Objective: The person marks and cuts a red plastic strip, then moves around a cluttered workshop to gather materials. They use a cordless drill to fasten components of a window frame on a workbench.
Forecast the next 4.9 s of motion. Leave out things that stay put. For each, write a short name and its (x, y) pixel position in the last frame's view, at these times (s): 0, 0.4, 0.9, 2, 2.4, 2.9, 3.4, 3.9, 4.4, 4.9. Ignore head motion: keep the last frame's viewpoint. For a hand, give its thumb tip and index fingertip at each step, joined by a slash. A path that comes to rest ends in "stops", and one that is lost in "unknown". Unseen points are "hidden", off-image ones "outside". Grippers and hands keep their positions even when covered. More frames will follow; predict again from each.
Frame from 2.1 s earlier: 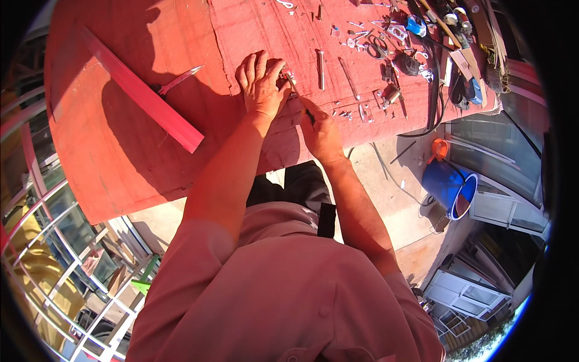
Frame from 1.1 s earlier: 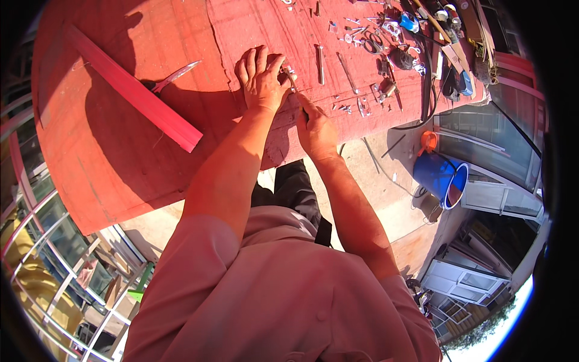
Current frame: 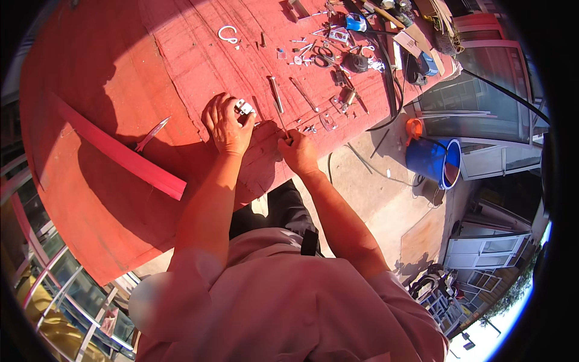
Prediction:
yellow and black screwdriver: (283, 135) (278, 129) hidden (320, 50) (300, 24) stops
small metal window fitting: (243, 108) (260, 122) hidden (254, 20) stops
long flat window profile strip: (116, 152) (116, 152) (116, 152) (116, 152) (116, 152) (91, 145) (98, 164) (186, 9) (443, 136) (458, 202)
left hand: (253, 111)/(239, 98) (262, 129)/(255, 113) (222, 139)/(203, 127) (223, 141)/(205, 128) (228, 138)/(208, 126) (172, 170)/(145, 169) (163, 200)/(147, 184) (213, 176)/(205, 149) (300, 152)/(313, 137) (402, 174)/(409, 171)
right hand: (281, 140)/(287, 141) (266, 131)/(269, 132) (311, 83)/(309, 89) (308, 55)/(319, 41) (311, 85)/(311, 67) (283, 146)/(277, 139) (237, 189)/(236, 182) (235, 187)/(237, 184) (338, 180)/(335, 176) (399, 181)/(401, 175)

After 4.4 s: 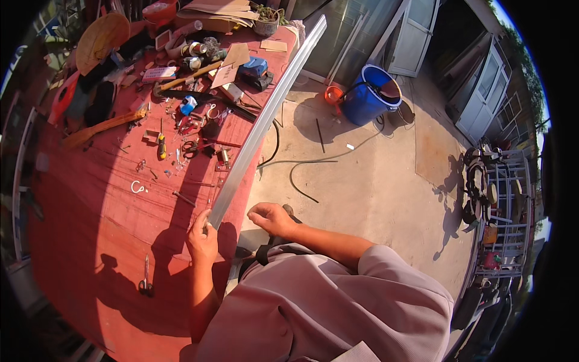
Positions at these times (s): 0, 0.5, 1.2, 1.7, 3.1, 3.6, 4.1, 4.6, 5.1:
long flat window profile strip: (264, 122) (362, 127) (376, 60) (360, 25) (346, 36) (348, 32) hidden hidden hidden
brown cardboard strip: (236, 57) (236, 57) (236, 57) (236, 57) (236, 57) (236, 57) (236, 57) (232, 61) outside
left hand: (208, 225)/(206, 211) (294, 165)/(301, 156) (321, 99)/(322, 98) (309, 79)/(307, 79) (344, 96)/(339, 100) (350, 156)/(345, 159) (364, 168)/(361, 173) (337, 146)/(333, 152) (326, 154)/(325, 159)
right hand: (250, 217)/(249, 216) (310, 166)/(307, 161) (376, 84)/(376, 85) (363, 41)/(362, 43) (343, 42)/(343, 41) (303, 62)/(295, 61) (267, 62)/(266, 65) (236, 70)/(223, 64) (220, 2)/(217, 1)

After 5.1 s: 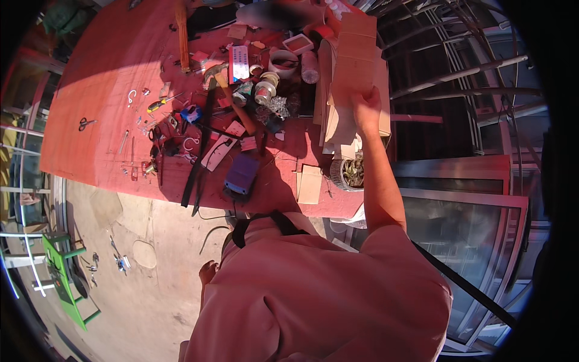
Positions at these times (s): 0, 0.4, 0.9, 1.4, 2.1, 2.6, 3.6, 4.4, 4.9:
brown cardboard strip: (356, 63) (340, 66) (266, 89) (239, 119) (239, 119) (239, 119) (239, 119) (239, 119) (224, 106)
pale cardboard strip: hidden (331, 126) (294, 131) (284, 123) (284, 123) (284, 123) (284, 123) (289, 111) (229, 123)
bundle of cardboard strips: (339, 113) (339, 113) (339, 113) (332, 94) (233, 153) (191, 196) (173, 253) (154, 256) (159, 271)
left hand: (216, 265)/(215, 264) (213, 255)/(211, 252) (214, 257)/(212, 256) (212, 256)/(212, 252) (229, 174)/(186, 137) (164, 221)/(126, 179) (110, 306)/(134, 305) (107, 312)/(102, 281) (121, 308)/(119, 272)
right hand: (350, 91)/(356, 86) (341, 100)/(345, 91) (305, 106)/(311, 91) (320, 65)/(344, 57) (264, 164)/(235, 125) (238, 211)/(203, 161) (231, 183)/(220, 176) (302, 116)/(299, 115) (247, 122)/(247, 107)

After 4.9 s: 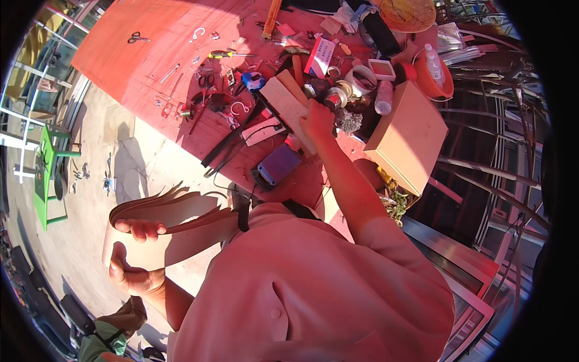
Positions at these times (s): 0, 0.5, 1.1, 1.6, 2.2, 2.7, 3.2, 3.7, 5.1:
brown cardboard strip: (293, 91) (334, 138) (344, 189) (329, 188) (324, 161) (335, 176) (337, 173) (337, 173) hidden
pale cardboard strip: (291, 110) (350, 137) (360, 191) (341, 187) (337, 160) (349, 176) (333, 195) stops
bundle of cardboard strips: (163, 231) (165, 228) (161, 230) (157, 235) (160, 245) (151, 248) (153, 258) (154, 259) (172, 265)
left hand: (110, 262)/(122, 222) (112, 246)/(127, 214) (97, 236)/(116, 209) (98, 241)/(116, 215) (103, 250)/(119, 223) (100, 257)/(112, 230) (106, 270)/(114, 241) (111, 271)/(119, 241) (140, 276)/(145, 251)
right hand: (304, 116)/(311, 102) (352, 154)/(353, 148) (353, 204)/(357, 203) (333, 194)/(337, 194) (328, 172)/(335, 170) (312, 182)/(321, 170) (298, 138)/(301, 135) (299, 132)/(300, 131) (245, 88)/(253, 67)

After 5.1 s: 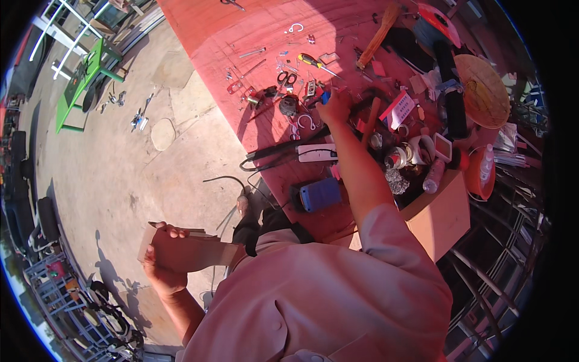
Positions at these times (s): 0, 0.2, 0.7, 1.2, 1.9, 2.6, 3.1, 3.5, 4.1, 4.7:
bundle of cardboard strips: (185, 249) (184, 243) (170, 234) (136, 257) (119, 281) (120, 281) (114, 255) (114, 228) (150, 222) (145, 230)
small blue and white can: (325, 96) (331, 100) (373, 216) (355, 226) (318, 276) hidden hidden hidden hidden hidden
small metal hardware piece: hidden hidden hidden hidden hidden hidden hidden hidden (261, 61) (175, 98)
left hand: (150, 249)/(164, 224) (151, 243)/(166, 219) (144, 222)/(166, 205) (110, 247)/(125, 228) (107, 281)/(116, 266) (122, 296)/(131, 277) (119, 264)/(129, 256) (112, 224)/(124, 218) (161, 220)/(167, 221) (158, 216)/(166, 218)
right hand: (320, 105)/(336, 89) (326, 106)/(337, 92) (366, 211)/(381, 206) (359, 227)/(368, 224) (218, 239)/(222, 226) (121, 282)/(128, 280) (113, 258)/(127, 258) (165, 155)/(171, 156) (263, 62)/(264, 56) (175, 101)/(173, 96)

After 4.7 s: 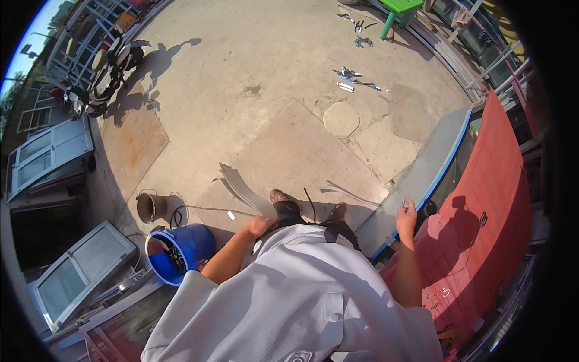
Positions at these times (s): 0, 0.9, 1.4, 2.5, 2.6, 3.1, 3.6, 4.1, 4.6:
bundle of cardboard strips: (249, 196) (135, 196) (93, 191) (64, 214) (62, 217) (56, 228) (57, 238) (58, 250) (64, 261)
small metal hardware piece: (404, 205) (179, 145) (126, 132) (79, 175) (81, 175) (71, 192) (64, 204) (65, 223) (66, 240)
left hand: (274, 218)/(274, 224) (134, 189)/(139, 185) (91, 185)/(94, 181) (63, 213)/(64, 210) (60, 215)/(62, 213) (55, 227)/(57, 225) (56, 238)/(58, 236) (57, 249)/(58, 247) (63, 261)/(65, 261)
right hand: (402, 208)/(405, 198) (241, 128)/(249, 130) (124, 133)/(129, 131) (78, 176)/(80, 174) (80, 177)/(82, 175) (84, 175)/(85, 173) (64, 206)/(65, 203) (72, 216)/(72, 212) (66, 241)/(66, 238)

